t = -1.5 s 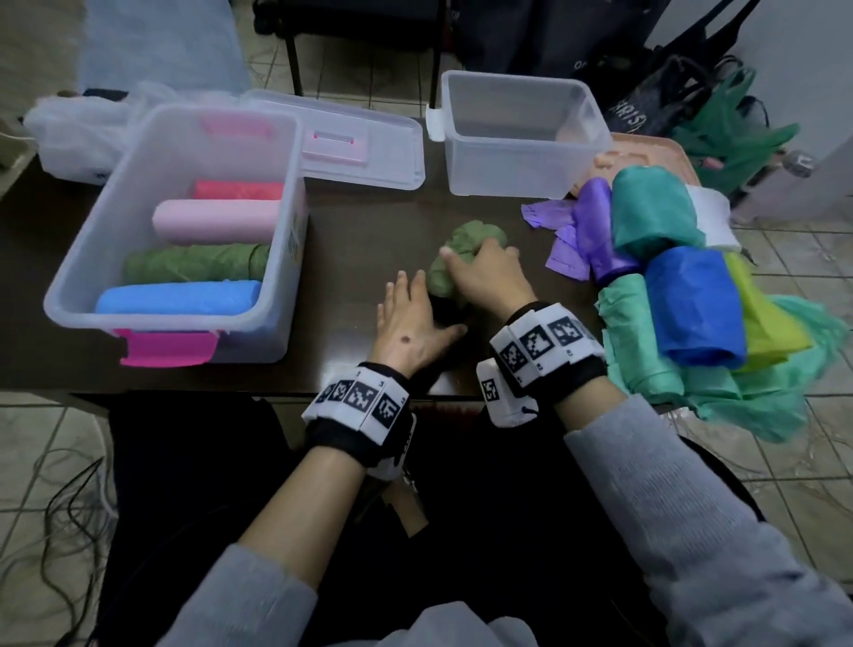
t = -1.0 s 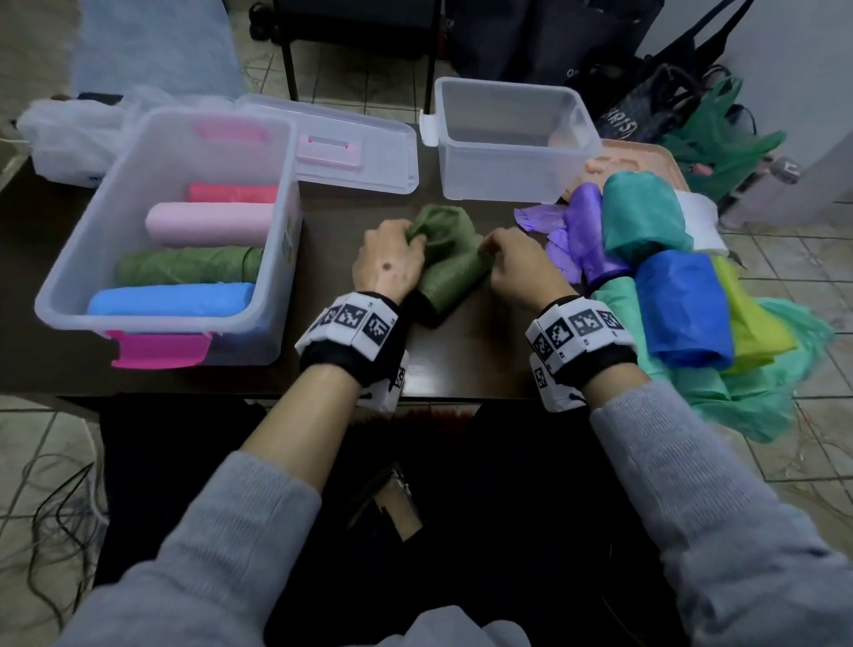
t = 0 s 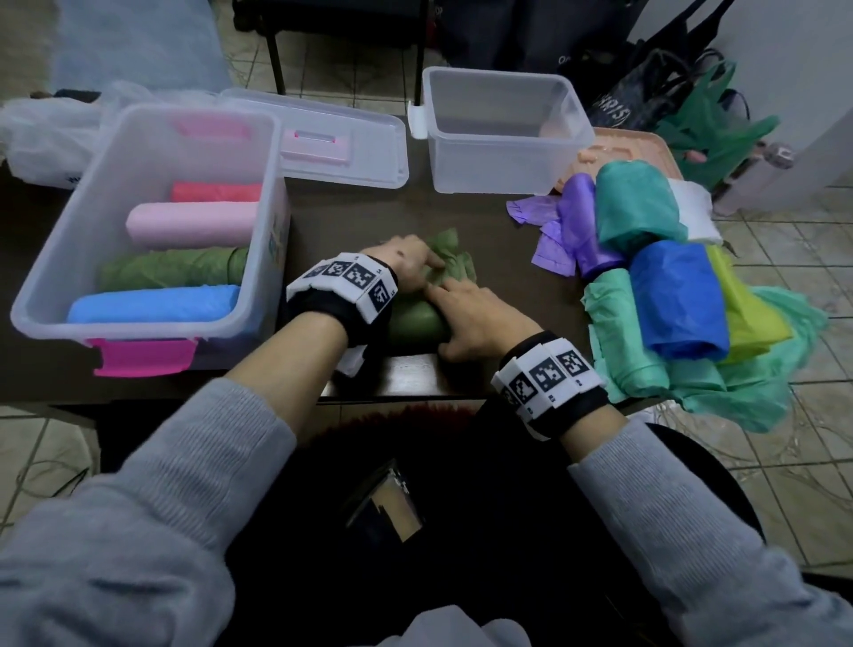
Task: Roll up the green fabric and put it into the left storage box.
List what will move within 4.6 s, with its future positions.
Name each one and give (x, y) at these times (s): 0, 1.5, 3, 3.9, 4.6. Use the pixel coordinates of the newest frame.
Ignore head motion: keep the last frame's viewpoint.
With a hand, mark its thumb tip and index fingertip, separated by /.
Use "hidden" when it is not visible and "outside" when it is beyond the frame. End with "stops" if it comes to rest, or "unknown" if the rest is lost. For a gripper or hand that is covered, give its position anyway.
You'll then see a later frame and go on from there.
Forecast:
olive green fabric: (429, 291) (430, 275) (420, 292) (418, 305) (267, 141)
left hand: (429, 280)/(443, 262) (420, 264)/(412, 278) (400, 320)/(412, 272) (393, 322)/(417, 287) (127, 177)/(76, 133)
right hand: (441, 346)/(425, 292) (434, 287)/(445, 273) (425, 312)/(429, 277) (407, 332)/(418, 297) (272, 151)/(289, 163)

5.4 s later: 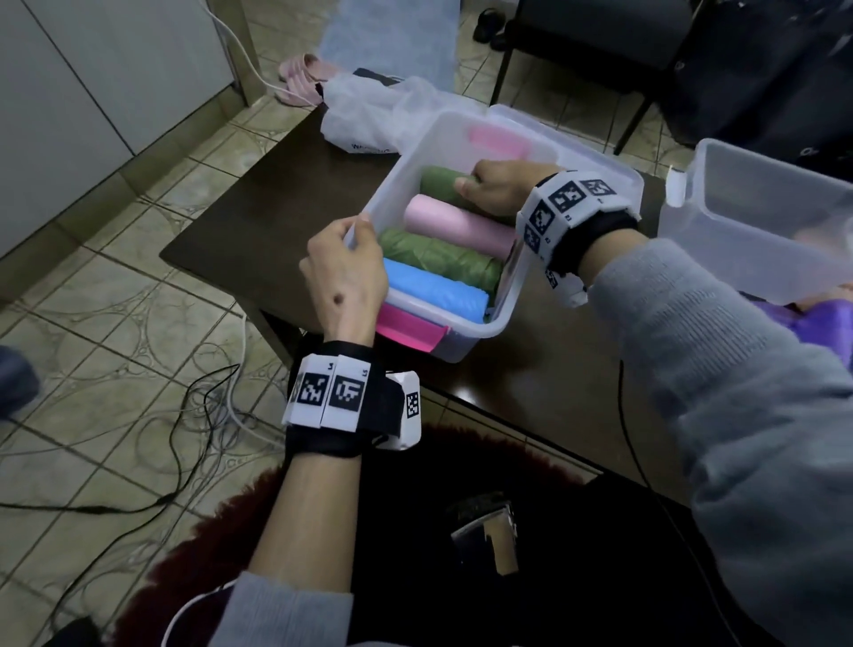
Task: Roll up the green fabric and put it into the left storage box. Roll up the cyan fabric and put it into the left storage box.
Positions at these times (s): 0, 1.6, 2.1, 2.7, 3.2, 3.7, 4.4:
olive green fabric: (460, 188) (488, 195) stops
cyan fabric: outside outside outside outside (755, 298) (684, 336) (652, 297)
left hand: (355, 208)/(366, 216) (720, 260)/(718, 220) (660, 362)/(639, 314) (657, 366)/(638, 317) (656, 364)/(636, 315) (626, 359)/(622, 291) (595, 244)/(579, 198)
right hand: (455, 176)/(477, 187) (724, 208)/(744, 186) unknown

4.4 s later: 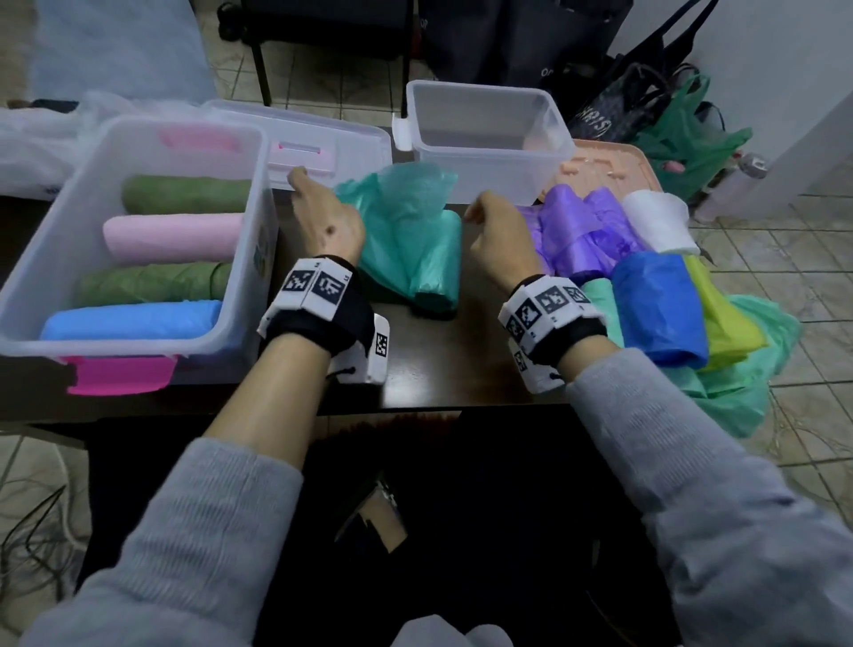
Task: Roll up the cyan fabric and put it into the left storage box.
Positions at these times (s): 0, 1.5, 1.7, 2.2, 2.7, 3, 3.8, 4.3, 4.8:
cyan fabric: (413, 237) (412, 302) (412, 303) (411, 308) (411, 303) (409, 300) (413, 286) (419, 274) (421, 278)
left hand: (329, 208)/(299, 168) (446, 293)/(429, 245) (447, 293)/(429, 244) (448, 294)/(429, 243) (424, 279)/(415, 232) (411, 261)/(414, 252) (409, 365)/(411, 318) (409, 344)/(415, 298) (412, 347)/(409, 313)
right hand: (487, 240)/(467, 223) (410, 392)/(385, 349) (410, 385)/(383, 349) (407, 415)/(394, 374) (404, 418)/(412, 358) (396, 391)/(395, 340) (428, 367)/(423, 307) (440, 332)/(430, 300) (443, 319)/(437, 283)

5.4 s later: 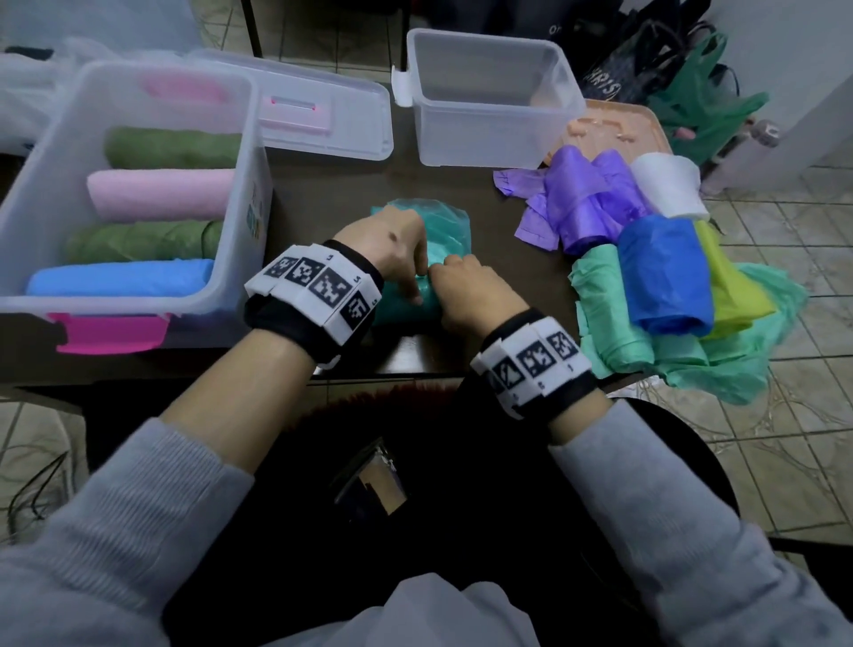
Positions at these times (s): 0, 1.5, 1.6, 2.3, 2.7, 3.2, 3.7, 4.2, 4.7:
cyan fabric: (425, 263) (417, 250) (419, 265) (424, 306) (420, 300) (331, 155) outside (138, 20) (170, 118)
left hand: (420, 305)/(420, 274) (404, 290)/(409, 244) (407, 306)/(415, 260) (415, 333)/(418, 305) (411, 320)/(416, 285) (172, 51)/(167, 29) (86, 82)/(73, 114) (61, 81)/(80, 88) (34, 68)/(12, 46)
right hand: (441, 298)/(435, 273) (433, 273)/(427, 235) (414, 305)/(430, 256) (406, 354)/(432, 296) (395, 322)/(428, 291) (297, 124)/(323, 164) outside (80, 21)/(148, 9) (71, 82)/(154, 100)

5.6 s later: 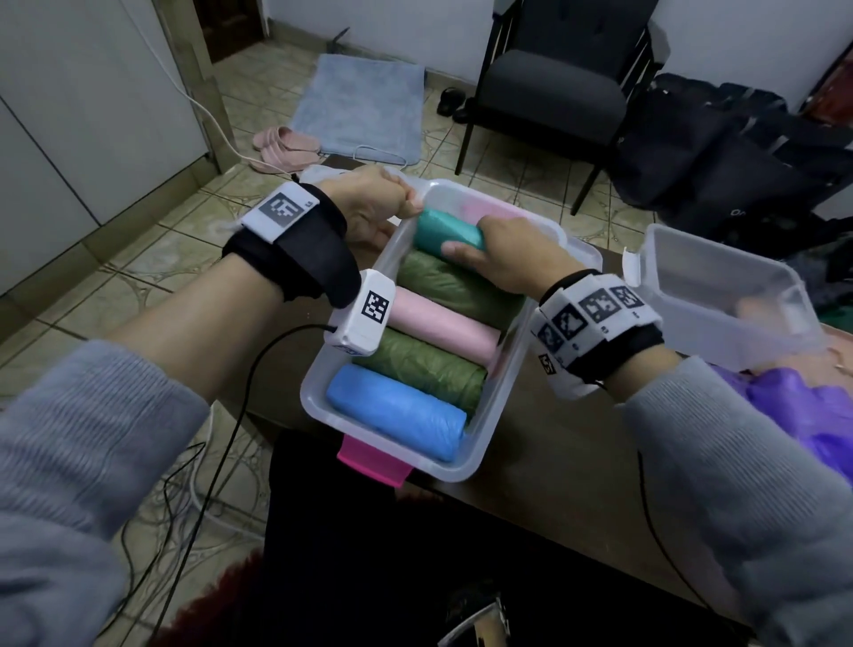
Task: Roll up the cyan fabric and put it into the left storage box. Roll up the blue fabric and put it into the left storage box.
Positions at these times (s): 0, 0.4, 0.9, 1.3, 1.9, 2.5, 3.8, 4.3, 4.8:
cyan fabric: (452, 236) (448, 238) (468, 263) stops
dark blue fabric: outside outside outside outside outside outside (821, 461) (650, 430) (623, 462)
left hand: (417, 211)/(418, 204) (421, 208)/(422, 206) (422, 213)/(422, 209) (421, 223)/(412, 229) (427, 228)/(412, 230) (732, 380)/(703, 333) (660, 518)/(645, 458) (628, 492)/(622, 435) (568, 434)/(564, 392)
right hand: (443, 237)/(478, 239) (467, 235)/(467, 222) (533, 254)/(556, 218) (529, 280)/(529, 273) (533, 275)/(524, 287) (761, 401)/(754, 380) (818, 495)/outside (647, 460)/(685, 429) (627, 471)/(646, 436)

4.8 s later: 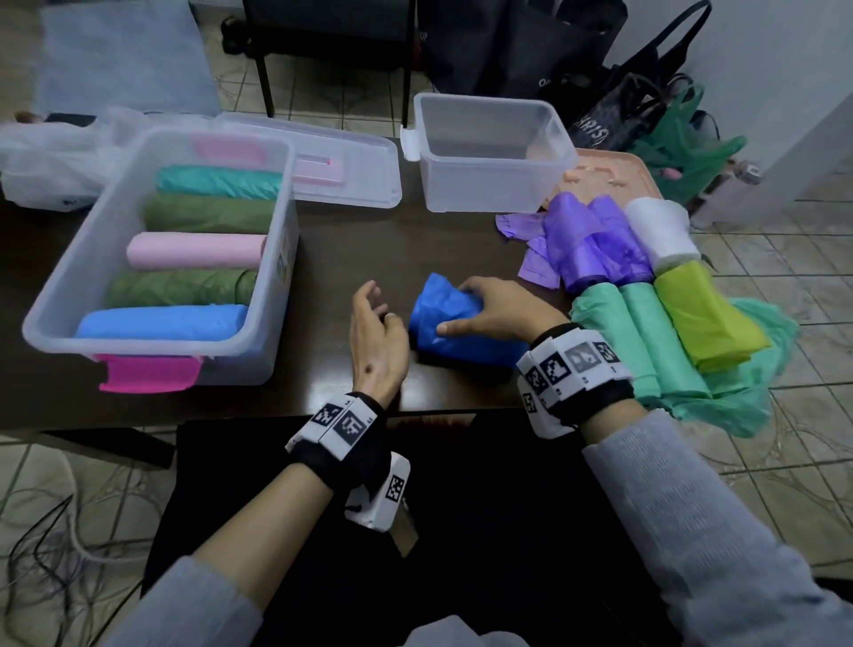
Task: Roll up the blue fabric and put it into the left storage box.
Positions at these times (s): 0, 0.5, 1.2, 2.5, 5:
dark blue fabric: (460, 324) (435, 303) (402, 310) (411, 317) (429, 303)
left hand: (383, 314)/(371, 279) (440, 332)/(403, 268) (414, 299)/(404, 276) (435, 313)/(429, 261) (413, 343)/(407, 310)
right hand: (439, 324)/(458, 290) (472, 281)/(471, 300) (442, 350)/(423, 315) (414, 411)/(419, 361) (451, 331)/(439, 319)

